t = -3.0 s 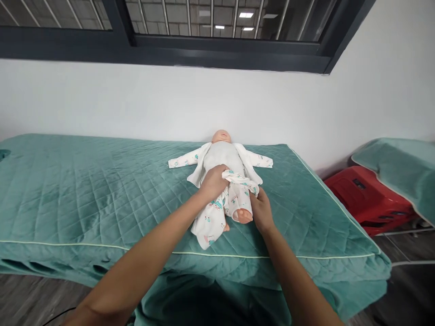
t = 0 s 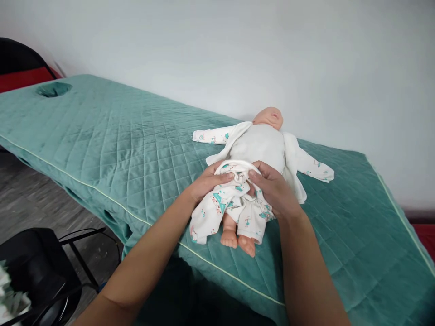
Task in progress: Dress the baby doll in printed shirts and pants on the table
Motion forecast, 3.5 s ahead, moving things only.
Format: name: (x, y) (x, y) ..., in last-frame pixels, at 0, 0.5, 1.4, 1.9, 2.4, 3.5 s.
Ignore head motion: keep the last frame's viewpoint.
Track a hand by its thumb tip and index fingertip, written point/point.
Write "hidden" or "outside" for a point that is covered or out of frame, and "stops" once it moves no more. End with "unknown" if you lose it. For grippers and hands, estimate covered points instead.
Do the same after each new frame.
white printed baby pants: (231, 201) (234, 204) (237, 202) (239, 203) (238, 207) (235, 239)
left hand: (236, 175)/(238, 167) (236, 168)/(235, 174) (231, 186)/(242, 172) (234, 185)/(240, 176) (240, 184)/(244, 176) (226, 239)/(220, 242)
right hand: (247, 171)/(249, 179) (238, 185)/(232, 173) (252, 158)/(241, 171) (246, 176)/(236, 171) (236, 179)/(229, 176) (239, 212)/(240, 212)

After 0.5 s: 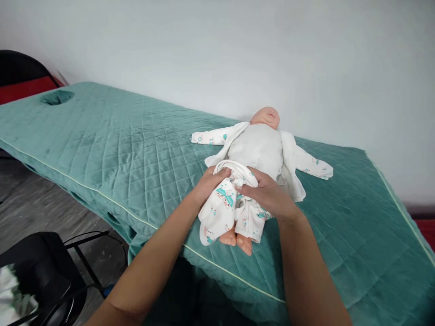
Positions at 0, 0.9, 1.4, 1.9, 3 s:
white printed baby pants: (232, 203) (235, 201) (237, 201) (236, 205) (234, 237)
left hand: (232, 168)/(232, 173) (227, 184)/(238, 171) (230, 184)/(237, 175) (236, 183)/(240, 175) (224, 236)/(219, 240)
right hand: (234, 184)/(229, 172) (248, 157)/(238, 170) (242, 174)/(233, 170) (232, 178)/(226, 175) (237, 210)/(238, 210)

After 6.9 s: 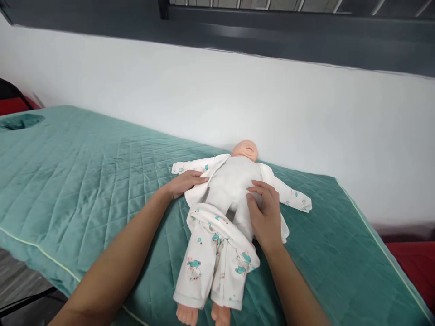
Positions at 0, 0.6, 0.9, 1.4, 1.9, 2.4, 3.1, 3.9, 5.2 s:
white printed baby pants: (217, 252) (217, 252) (217, 252) (215, 261) (216, 252) (222, 251) (223, 254) (219, 253) (224, 230)
left hand: (209, 177)/(204, 180) (186, 174)/(181, 174) (190, 179)/(189, 180) (204, 228)/(205, 223) (205, 203)/(200, 202) (215, 206)/(209, 203) (215, 215)/(205, 210) (223, 223)/(221, 212) (217, 180)/(209, 183)
right hand: (250, 196)/(247, 192) (254, 197)/(259, 186) (260, 198)/(259, 191) (219, 233)/(227, 234) (226, 232)/(223, 225) (238, 220)/(235, 207) (234, 216)/(231, 209) (230, 215)/(227, 209) (257, 198)/(259, 206)

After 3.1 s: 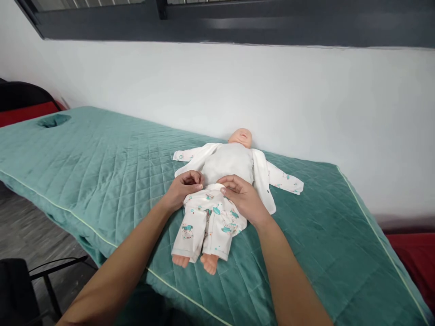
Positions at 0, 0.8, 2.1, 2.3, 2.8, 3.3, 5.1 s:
white printed baby pants: (211, 220) (208, 220) (215, 204) (213, 206) (213, 208) (216, 209) (217, 205)
left hand: (204, 187)/(197, 184) (211, 194)/(211, 186) (209, 161)/(204, 165) (207, 166)/(204, 169) (204, 175)/(202, 173) (203, 181)/(204, 176) (214, 172)/(215, 174)
right hand: (220, 188)/(218, 184) (217, 188)/(215, 184) (243, 175)/(247, 184) (244, 186)/(246, 189) (241, 199)/(246, 193) (245, 198)/(246, 193) (252, 188)/(247, 187)

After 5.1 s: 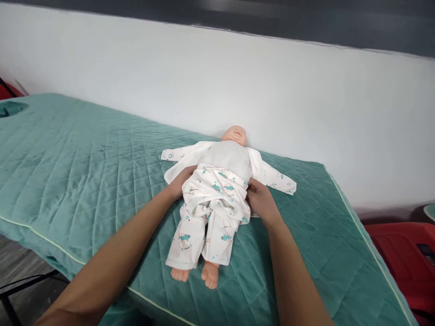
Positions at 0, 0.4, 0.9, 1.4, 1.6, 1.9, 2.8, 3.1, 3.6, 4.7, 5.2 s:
left hand: (209, 176)/(210, 178) (200, 172)/(198, 164) (210, 174)/(210, 170) (215, 157)/(212, 159) (210, 156)/(209, 159) (203, 161)/(209, 161) (200, 165)/(207, 164) (203, 168)/(207, 170) unknown
right hand: (248, 190)/(242, 189) (244, 184)/(245, 183) (236, 186)/(242, 190) (237, 165)/(242, 169) (239, 164)/(245, 168) (249, 163)/(251, 162) (251, 180)/(251, 178) (249, 182)/(246, 181) (247, 180)/(242, 175) (247, 185)/(244, 183) (249, 184)/(246, 184)

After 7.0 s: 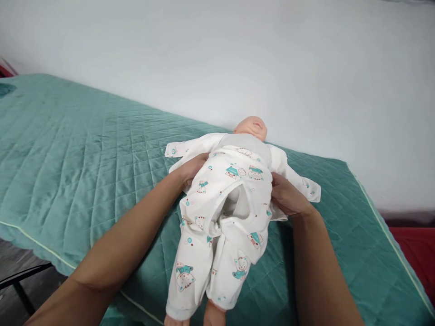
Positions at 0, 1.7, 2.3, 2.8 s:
right hand: (255, 190)/(250, 179) (260, 173)/(256, 177) (268, 169)/(265, 164) (252, 168)/(257, 161)

